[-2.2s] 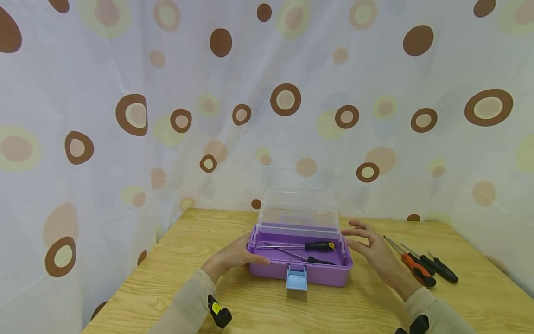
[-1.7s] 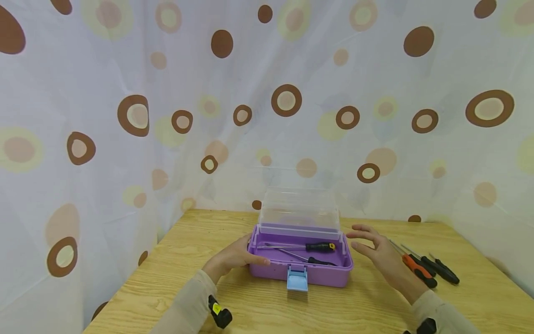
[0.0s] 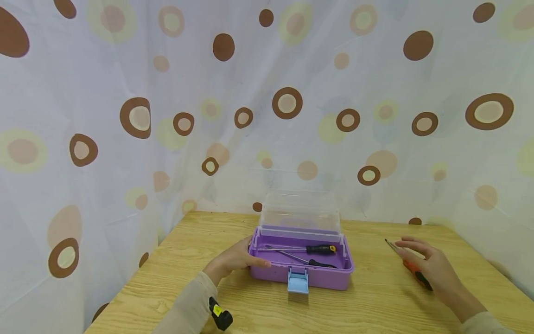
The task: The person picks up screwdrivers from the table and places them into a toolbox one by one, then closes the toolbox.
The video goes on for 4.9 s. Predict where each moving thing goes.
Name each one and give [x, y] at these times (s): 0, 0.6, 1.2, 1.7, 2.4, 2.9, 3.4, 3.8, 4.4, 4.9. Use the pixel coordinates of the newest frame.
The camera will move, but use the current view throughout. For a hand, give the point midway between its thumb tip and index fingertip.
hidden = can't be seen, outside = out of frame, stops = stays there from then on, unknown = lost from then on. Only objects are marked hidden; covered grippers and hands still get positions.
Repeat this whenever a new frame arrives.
orange and black screwdriver: [409, 265] [409, 265] [409, 265] [411, 264] [410, 265] [410, 263] [409, 255] [406, 249] [400, 244] [395, 239]
right hand: [399, 244] [403, 249] [409, 260] [411, 264] [417, 274] [418, 270] [420, 260] [419, 253] [417, 244] [411, 239]

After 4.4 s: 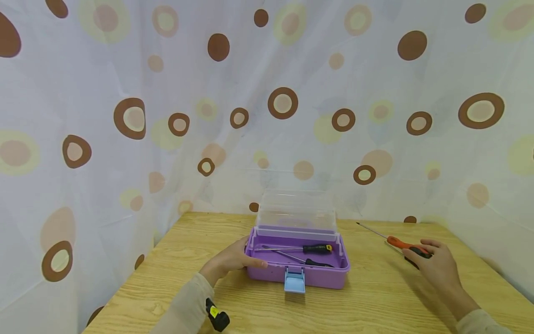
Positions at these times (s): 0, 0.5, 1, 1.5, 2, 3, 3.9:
orange and black screwdriver: [395, 242] [390, 237] [371, 239] [350, 247] [330, 248] [304, 259] [303, 258]
right hand: [412, 242] [406, 237] [388, 241] [366, 245] [346, 244] [327, 243] [328, 249]

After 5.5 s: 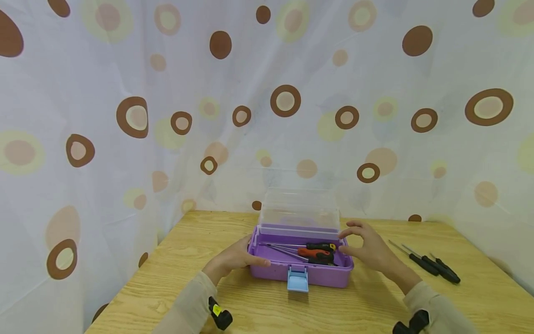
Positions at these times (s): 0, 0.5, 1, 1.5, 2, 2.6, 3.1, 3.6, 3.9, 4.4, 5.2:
slim black screwdriver: [414, 258] [414, 258] [414, 258] [414, 258] [414, 258] [414, 258] [414, 258] [416, 257] [417, 256] [417, 251] [412, 237]
right hand: [342, 241] [354, 239] [372, 238] [389, 238] [403, 240] [417, 249] [425, 262] unknown

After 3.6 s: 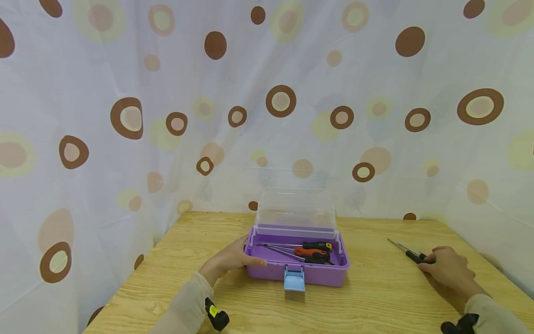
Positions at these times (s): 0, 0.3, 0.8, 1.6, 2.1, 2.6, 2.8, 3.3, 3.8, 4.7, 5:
slim black screwdriver: [410, 255] [411, 254] [411, 249] [407, 236] [400, 231] [388, 225] [382, 223] [363, 219] [349, 221] [326, 221] [319, 222]

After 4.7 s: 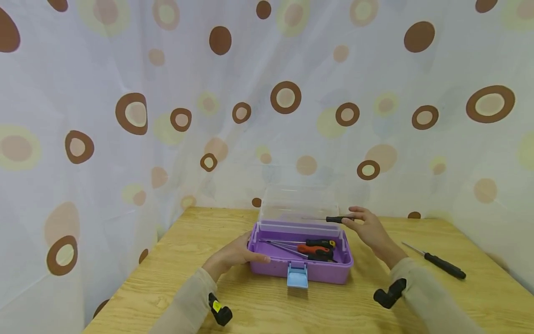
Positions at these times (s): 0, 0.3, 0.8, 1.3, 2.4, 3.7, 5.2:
slim black screwdriver: [330, 219] [323, 220] [314, 223] [313, 227] stops
right hand: [345, 217] [339, 218] [330, 219] [332, 218] [351, 219] [406, 227] unknown

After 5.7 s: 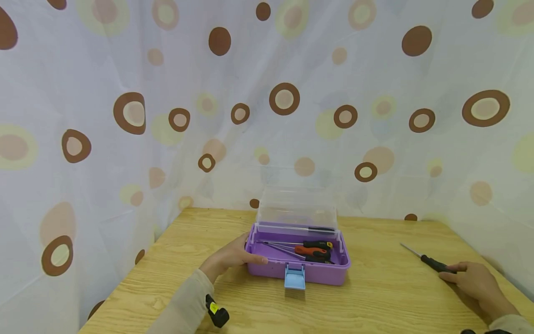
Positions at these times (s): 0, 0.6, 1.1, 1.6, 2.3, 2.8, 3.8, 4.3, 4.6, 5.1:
long black screwdriver: hidden [432, 256] [429, 246] [424, 243] [399, 230] [381, 221] [349, 215] [336, 216] [327, 216] [317, 216]

